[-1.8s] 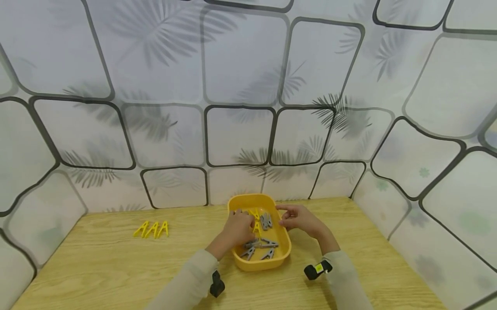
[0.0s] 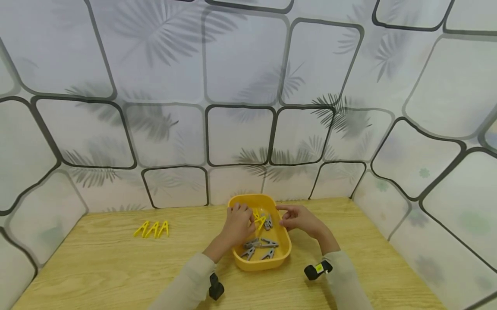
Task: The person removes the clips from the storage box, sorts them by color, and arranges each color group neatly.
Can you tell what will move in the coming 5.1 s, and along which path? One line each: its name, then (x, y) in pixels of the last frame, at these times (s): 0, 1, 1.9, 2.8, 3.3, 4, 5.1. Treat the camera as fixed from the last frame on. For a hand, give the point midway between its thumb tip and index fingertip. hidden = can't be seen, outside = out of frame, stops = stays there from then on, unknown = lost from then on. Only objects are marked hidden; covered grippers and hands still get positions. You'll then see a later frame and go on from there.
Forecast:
yellow clothes clip: (259, 223) (232, 200) (174, 220) (173, 225) (173, 227) (174, 231) hidden
left hand: (253, 223) (223, 206) (168, 225) (168, 229) (170, 232) (168, 238) (204, 220)

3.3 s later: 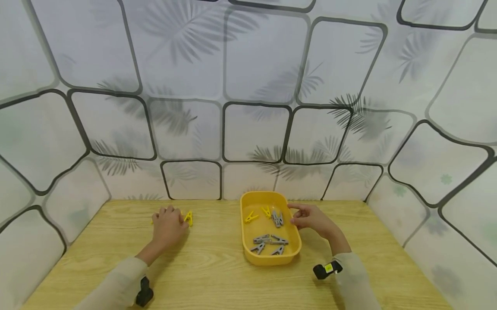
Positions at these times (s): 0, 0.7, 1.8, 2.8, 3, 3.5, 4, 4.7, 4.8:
left hand: (185, 223) (183, 229) (217, 214) (258, 212) (257, 212) (256, 215) (259, 217) stops

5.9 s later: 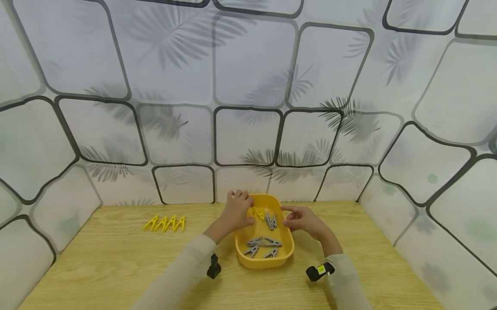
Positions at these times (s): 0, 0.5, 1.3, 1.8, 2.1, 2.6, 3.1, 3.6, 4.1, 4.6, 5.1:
yellow clothes clip: (254, 211) (242, 201) (207, 206) (189, 218) (189, 219) stops
left hand: (253, 212) (241, 202) (206, 208) (189, 219) (189, 220) (187, 226) (187, 227) (188, 228) (188, 229) (190, 229) (201, 221)

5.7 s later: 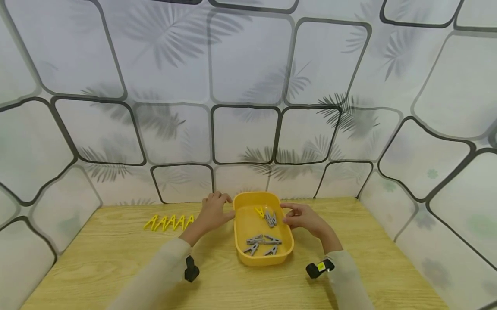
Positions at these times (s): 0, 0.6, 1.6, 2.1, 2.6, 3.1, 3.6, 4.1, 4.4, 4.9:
left hand: (233, 208) (253, 210) (258, 210) (260, 210) (261, 209) (258, 212) (254, 215) stops

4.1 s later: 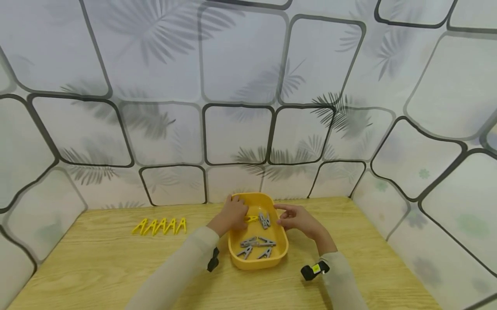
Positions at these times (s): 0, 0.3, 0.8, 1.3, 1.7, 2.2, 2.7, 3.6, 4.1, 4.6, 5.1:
yellow clothes clip: (252, 219) (251, 219) (252, 216) (251, 214) (250, 212) (245, 204) (229, 198) (197, 212) (194, 220) stops
left hand: (245, 221) (244, 221) (246, 220) (246, 218) (245, 217) (241, 210) (227, 202) (195, 217) (192, 225) stops

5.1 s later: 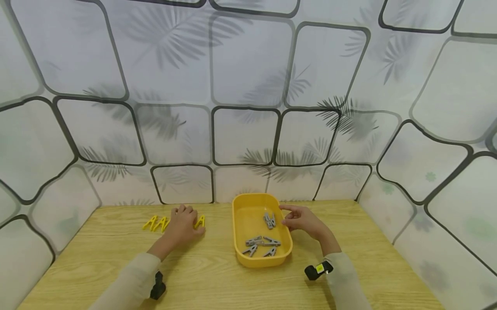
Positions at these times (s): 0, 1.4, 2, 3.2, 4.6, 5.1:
left hand: (199, 226) (202, 222) (214, 213) (253, 217) (260, 242) (260, 242)

